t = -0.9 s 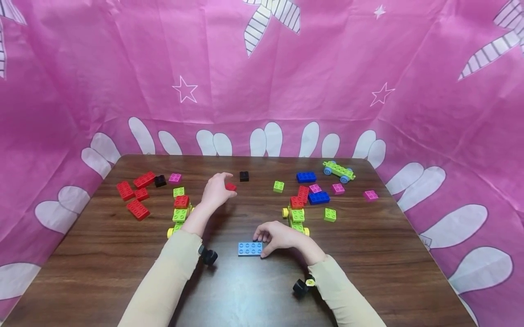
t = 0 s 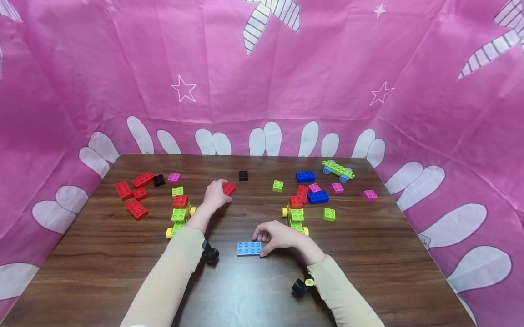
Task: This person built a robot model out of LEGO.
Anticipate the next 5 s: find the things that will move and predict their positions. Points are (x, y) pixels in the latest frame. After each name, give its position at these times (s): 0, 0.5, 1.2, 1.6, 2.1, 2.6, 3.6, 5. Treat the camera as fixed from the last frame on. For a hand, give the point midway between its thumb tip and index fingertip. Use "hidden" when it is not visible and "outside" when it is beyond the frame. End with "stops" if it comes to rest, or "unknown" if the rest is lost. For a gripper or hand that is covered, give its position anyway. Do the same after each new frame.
red 2x4 brick: (228, 190) (228, 189) (235, 187) (239, 200) (240, 218) (236, 237) (237, 245) (236, 246)
left hand: (233, 191) (232, 189) (242, 188) (247, 202) (246, 221) (242, 243) (242, 251) (246, 251)

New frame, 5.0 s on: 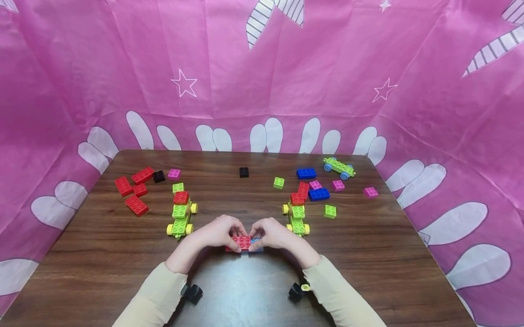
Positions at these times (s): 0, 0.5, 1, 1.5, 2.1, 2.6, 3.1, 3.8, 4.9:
right hand: (253, 247) (253, 247) (253, 247) (253, 248) (265, 228) (302, 184) (308, 182) (306, 193) (302, 189)

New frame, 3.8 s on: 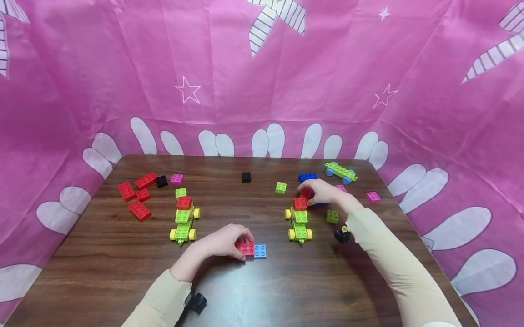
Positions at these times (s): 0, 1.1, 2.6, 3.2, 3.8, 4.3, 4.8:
red 2x4 brick: (305, 193) (302, 192) (303, 188) (308, 180) (297, 183) (272, 225) (267, 245)
right hand: (308, 198) (304, 194) (303, 190) (309, 181) (296, 185) (268, 229) (265, 251)

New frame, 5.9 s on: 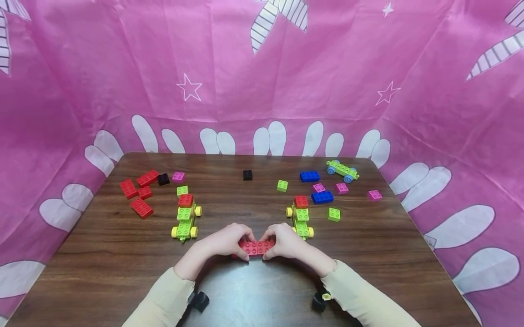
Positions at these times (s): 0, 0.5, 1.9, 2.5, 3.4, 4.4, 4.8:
red 2x4 brick: (247, 248) (247, 248) (247, 249) (244, 249) (241, 249) (239, 231) (238, 226)
red 2x4 brick: (268, 248) (267, 248) (267, 249) (265, 249) (258, 249) (255, 231) (254, 226)
left hand: (256, 255) (256, 255) (256, 256) (252, 257) (247, 255) (248, 235) (246, 231)
right hand: (265, 254) (265, 255) (266, 256) (265, 255) (254, 256) (248, 237) (245, 232)

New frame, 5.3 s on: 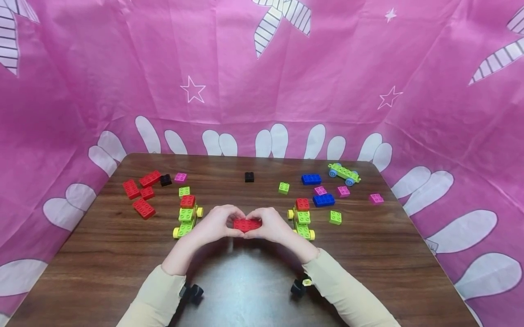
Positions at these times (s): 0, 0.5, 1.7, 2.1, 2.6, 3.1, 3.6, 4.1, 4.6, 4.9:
red 2x4 brick: (240, 225) (245, 222) (245, 215) (245, 215) (244, 212) (246, 209) (248, 207) (247, 213) stops
green brick car with yellow wheels and red top: (187, 219) (187, 219) (187, 219) (186, 220) (192, 221) (217, 224) (232, 231) (237, 236) stops
left hand: (250, 230) (229, 205) (192, 202) (192, 203) (199, 205) (225, 209) (240, 215) (248, 221) stops
right hand: (247, 231) (248, 227) (248, 219) (248, 219) (247, 215) (249, 213) (249, 212) (250, 217) stops

